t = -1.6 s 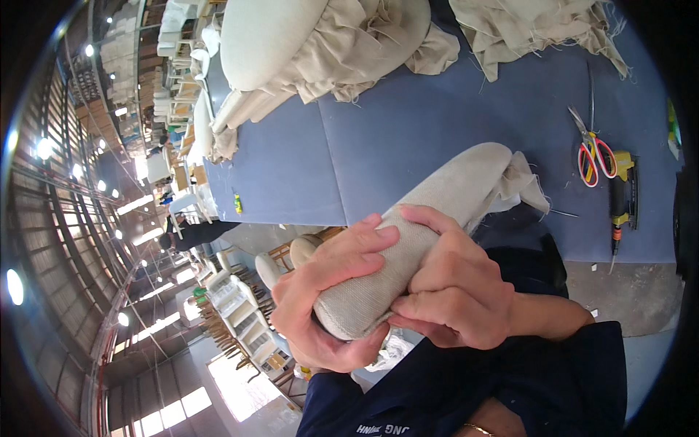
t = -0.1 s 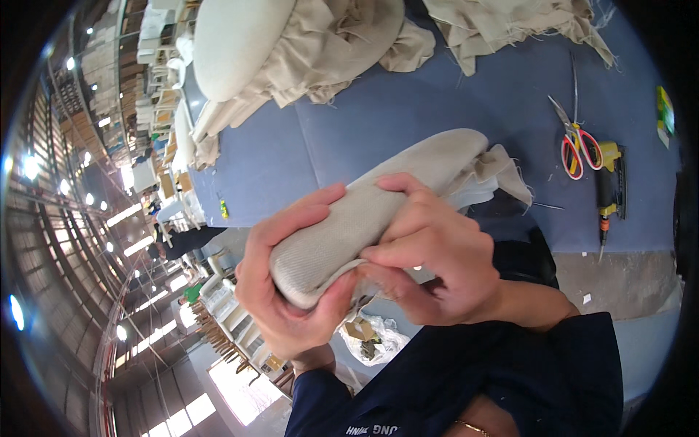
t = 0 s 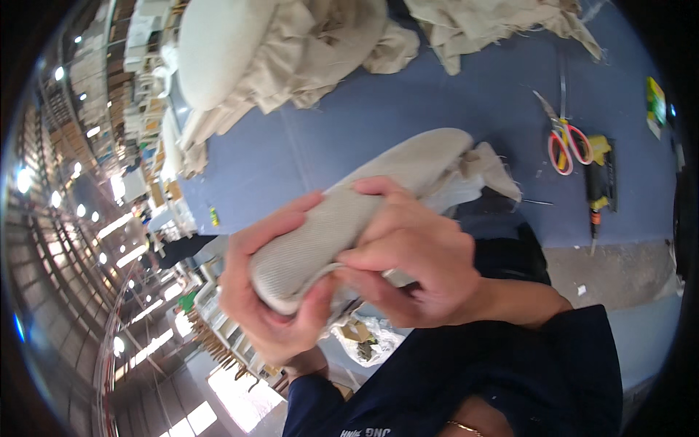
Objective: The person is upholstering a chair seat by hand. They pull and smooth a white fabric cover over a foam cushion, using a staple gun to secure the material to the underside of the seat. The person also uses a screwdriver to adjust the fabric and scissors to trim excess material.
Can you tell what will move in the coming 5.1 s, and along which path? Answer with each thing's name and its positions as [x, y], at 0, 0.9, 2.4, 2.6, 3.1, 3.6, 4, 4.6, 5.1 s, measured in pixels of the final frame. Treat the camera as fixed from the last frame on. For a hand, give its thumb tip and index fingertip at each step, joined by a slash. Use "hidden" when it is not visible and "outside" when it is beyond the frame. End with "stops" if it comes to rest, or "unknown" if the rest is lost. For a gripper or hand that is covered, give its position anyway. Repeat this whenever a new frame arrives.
fabric-covered seat cushion: [366, 208] [367, 306] [373, 274] [375, 276] [366, 348] [344, 324] [339, 311] [385, 337] [349, 367]
yellow pneumatic staple gun: [598, 177] [597, 163] [547, 251] [549, 261] [602, 188] [601, 226] stops
yellow-handled screwdriver: [564, 115] [564, 115] [564, 115] [564, 115] [564, 115] [551, 132] [571, 143] [600, 303] outside
left hand: [329, 273]/[285, 214] [416, 212]/[372, 170] [442, 138]/[407, 80] [438, 137]/[410, 84] [460, 304]/[473, 287] [257, 258]/[271, 237] [263, 273]/[303, 266] [348, 286]/[370, 234] [275, 302]/[327, 277]
right hand: [341, 268]/[347, 265] [588, 161]/[603, 128] [525, 197]/[534, 170] [517, 200]/[529, 172] [596, 189]/[605, 176] [544, 121]/[546, 98] [566, 130]/[563, 105] [632, 226]/[624, 169] [568, 354]/[570, 288]

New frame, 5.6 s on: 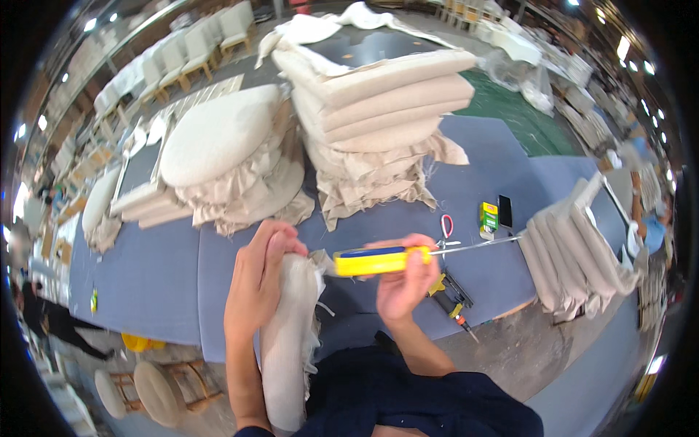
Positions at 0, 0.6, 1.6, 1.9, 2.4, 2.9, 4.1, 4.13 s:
fabric-covered seat cushion: [289, 333] [309, 335] [330, 354] [327, 340] [332, 344] [337, 343] [252, 349] [242, 350]
yellow-handled screwdriver: [404, 258] [459, 277] [507, 279] [493, 275] [398, 301] [423, 336] [402, 294] [398, 295]
left hand: [284, 235]/[298, 239] [298, 232]/[311, 239] [362, 278]/[363, 274] [371, 260]/[361, 285] [377, 235]/[376, 266] [385, 238]/[386, 264] [256, 257]/[269, 270] [234, 243]/[251, 262]
right hand: [423, 256]/[411, 244] [410, 271]/[399, 256] [461, 269]/[449, 262] [453, 266]/[442, 258] [466, 270]/[448, 263] [525, 301]/[518, 259] [405, 293]/[409, 279] [401, 300]/[404, 287]

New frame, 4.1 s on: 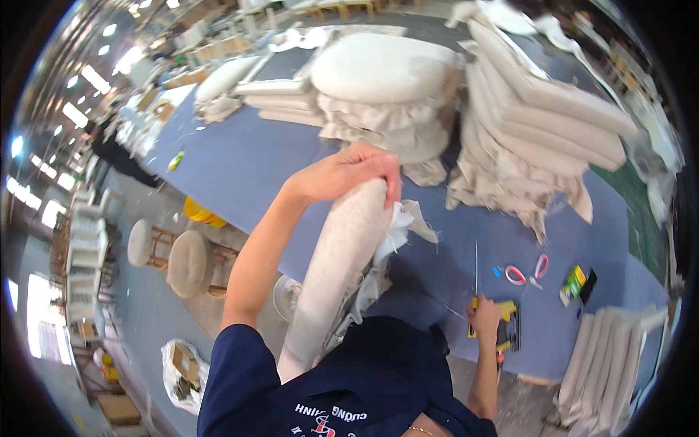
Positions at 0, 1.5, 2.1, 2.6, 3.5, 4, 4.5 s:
fabric-covered seat cushion: [339, 273] [372, 240] [355, 219] [376, 226] [383, 234] [382, 249] [382, 250]
yellow pneumatic staple gun: [506, 326] [492, 242] [463, 202] [493, 194] [490, 246] [493, 233] [459, 243]
yellow-handled screwdriver: [474, 299] [475, 285] stops
left hand: [395, 168]/[396, 194] [476, 147]/[464, 168] [417, 132]/[408, 132] [434, 163]/[448, 136] [441, 163]/[443, 153] [431, 188]/[455, 151] [404, 200]/[464, 159]
right hand: [469, 306]/[479, 296] [484, 239]/[486, 234] [435, 216]/[445, 207] [457, 205]/[464, 193] [455, 243]/[459, 235] [455, 231]/[460, 219] [423, 247]/[429, 237]

